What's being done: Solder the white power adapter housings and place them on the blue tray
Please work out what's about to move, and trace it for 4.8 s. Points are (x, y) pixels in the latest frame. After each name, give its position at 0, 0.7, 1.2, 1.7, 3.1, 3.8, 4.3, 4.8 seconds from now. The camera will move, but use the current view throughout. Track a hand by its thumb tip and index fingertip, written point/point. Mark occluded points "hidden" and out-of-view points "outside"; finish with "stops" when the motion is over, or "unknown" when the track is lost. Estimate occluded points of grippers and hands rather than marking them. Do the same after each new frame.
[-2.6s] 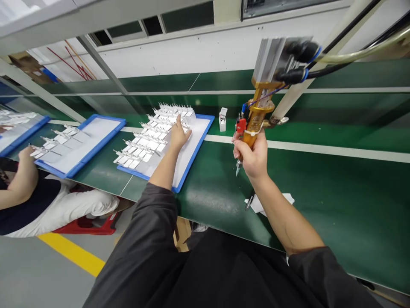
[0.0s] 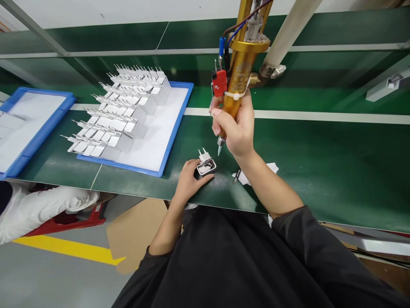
gold dispensing gun with red switch: (241, 68) (226, 89) (227, 87) (225, 92) (232, 85) (232, 85) (232, 82) (232, 77)
white power adapter housing: (206, 166) (203, 170) (204, 170) (207, 172) (204, 162) (204, 162) (203, 159) (205, 156)
left hand: (209, 172)/(203, 162) (209, 176)/(204, 162) (211, 176)/(205, 162) (216, 176)/(210, 170) (207, 171)/(201, 162) (206, 170)/(205, 159) (205, 168)/(197, 155) (207, 155)/(205, 140)
right hand: (213, 109)/(222, 100) (195, 137)/(205, 121) (194, 135)/(204, 118) (185, 144)/(201, 126) (207, 123)/(216, 105) (207, 122)/(216, 106) (206, 127)/(214, 109) (207, 123)/(215, 104)

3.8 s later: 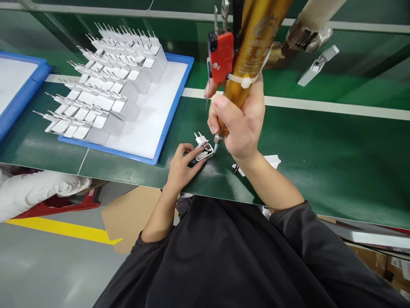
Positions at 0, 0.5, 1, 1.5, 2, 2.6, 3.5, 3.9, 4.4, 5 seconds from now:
gold dispensing gun with red switch: (255, 44) (254, 40) (254, 34) (254, 33) (254, 28) (301, 1) (309, 12) (277, 6) (244, 50) (242, 56)
white power adapter housing: (203, 151) (203, 148) (203, 144) (202, 151) (201, 148) (192, 137) (178, 120) stops
white power adapter housing: (311, 74) (311, 74) (311, 74) (311, 74) (311, 74) (304, 88) (294, 110) (239, 146) (208, 156) (209, 160)
left hand: (203, 159)/(204, 147) (204, 157)/(195, 143) (206, 144)/(204, 127) (207, 153)/(203, 143) (203, 151)/(196, 137) (203, 85)/(195, 81) (223, 133)/(219, 105) (210, 161)/(217, 147) (210, 159)/(204, 150) (209, 163)/(204, 148)
right hand: (214, 100)/(226, 79) (212, 107)/(223, 83) (213, 102)/(225, 77) (217, 97)/(226, 80) (218, 79)/(225, 75) (262, 59)/(262, 57) (272, 54)/(276, 48) (241, 55)/(249, 48) (189, 107)/(207, 94) (200, 111)/(209, 91)

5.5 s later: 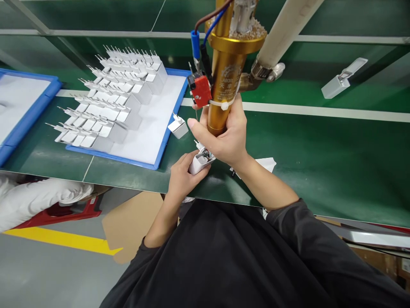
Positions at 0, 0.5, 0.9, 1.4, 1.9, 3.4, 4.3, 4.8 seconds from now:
gold dispensing gun with red switch: (228, 74) (228, 77) (230, 77) (229, 75) (236, 64) (234, 61) (238, 56) (278, 37)
white power adapter housing: (202, 161) (208, 163) (209, 162) (210, 160) (207, 157) (210, 156) (196, 138) (183, 132)
left hand: (208, 166)/(203, 154) (217, 167)/(210, 157) (223, 165)/(211, 159) (221, 164)/(211, 158) (205, 168)/(203, 158) (210, 159)/(214, 147) (201, 143)/(191, 129) (227, 100)/(217, 73)
right hand: (189, 121)/(198, 106) (181, 128)/(198, 112) (192, 126)/(202, 109) (190, 130)/(204, 111) (205, 115)/(216, 96) (204, 109)/(213, 93) (213, 100)/(218, 89) (251, 86)/(248, 78)

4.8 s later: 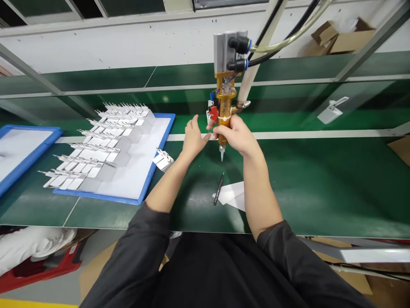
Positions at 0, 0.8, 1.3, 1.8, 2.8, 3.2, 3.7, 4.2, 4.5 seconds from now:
gold dispensing gun with red switch: (225, 100) (218, 104) (195, 113) (188, 132) (189, 133) (187, 135) (187, 137) (184, 138) (188, 129)
white power adapter housing: (209, 115) (193, 176) (184, 191) (183, 195) (181, 196) (184, 196) (187, 197) (189, 194) (179, 198)
left hand: (207, 135)/(196, 116) (195, 182)/(189, 162) (193, 193)/(188, 179) (197, 195)/(189, 187) (195, 197)/(188, 187) (200, 196)/(192, 191) (207, 194)/(196, 190) (206, 194)/(197, 187) (192, 197)/(187, 190)
right hand: (215, 130)/(212, 124) (209, 128)/(209, 122) (180, 142)/(187, 134) (159, 167)/(174, 155) (167, 165)/(174, 151) (157, 173)/(171, 152) (165, 171)/(173, 159) (160, 175)/(173, 159) (171, 157)/(177, 147)

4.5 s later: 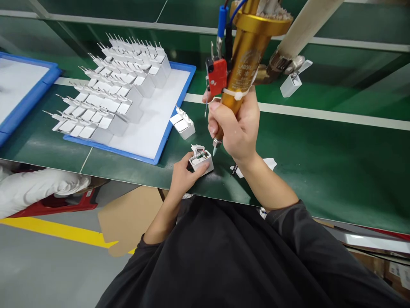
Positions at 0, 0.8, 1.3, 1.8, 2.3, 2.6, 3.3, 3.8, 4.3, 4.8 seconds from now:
gold dispensing gun with red switch: (247, 62) (255, 54) (251, 57) (240, 81) (241, 77) (246, 65) (250, 58) (247, 57) (245, 60) (249, 57)
white power adapter housing: (202, 161) (199, 162) (201, 163) (210, 166) (213, 163) (203, 158) (206, 156) (206, 164) (205, 157) (192, 134)
left hand: (207, 164)/(201, 157) (208, 169)/(202, 156) (207, 169)/(205, 157) (219, 166)/(214, 160) (223, 165)/(216, 159) (211, 165)/(207, 153) (207, 161)/(208, 143) (212, 168)/(207, 156) (209, 161)/(204, 145) (198, 142)/(181, 102)
right hand: (212, 103)/(215, 93) (219, 90)/(226, 80) (207, 104)/(222, 87) (178, 135)/(196, 123) (188, 131)/(209, 119) (206, 112)/(213, 99) (206, 99)/(218, 92) (205, 96)/(218, 91) (205, 100)/(220, 92) (211, 96)/(223, 89)

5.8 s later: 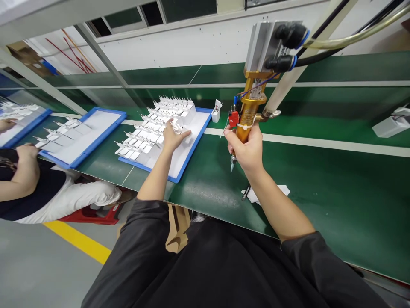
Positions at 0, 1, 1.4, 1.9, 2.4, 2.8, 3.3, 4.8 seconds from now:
gold dispensing gun with red switch: (250, 110) (248, 109) (250, 108) (249, 110) (252, 110) (255, 109) (256, 107) (240, 122)
white power adapter housing: (176, 128) (181, 118) (181, 119) (188, 107) (190, 105) stops
white power adapter housing: (180, 131) (185, 122) (185, 121) (192, 109) (194, 106) stops
white power adapter housing: (184, 133) (189, 124) (189, 124) (196, 110) (198, 107) stops
white power adapter housing: (216, 113) (216, 113) (216, 113) (216, 113) (216, 113) (214, 109) (213, 167) (218, 179)
left hand: (190, 133)/(173, 120) (194, 130)/(178, 118) (194, 132)/(186, 134) (200, 119)/(193, 121) (208, 115)/(200, 115) (215, 116)/(212, 107) (213, 173)/(209, 158) (223, 187)/(220, 174)
right hand: (225, 131)/(232, 128) (226, 129)/(234, 128) (226, 129)/(234, 128) (227, 129)/(234, 128) (229, 128)/(235, 128) (229, 128)/(236, 128) (231, 128)/(238, 126) (215, 147)/(224, 139)

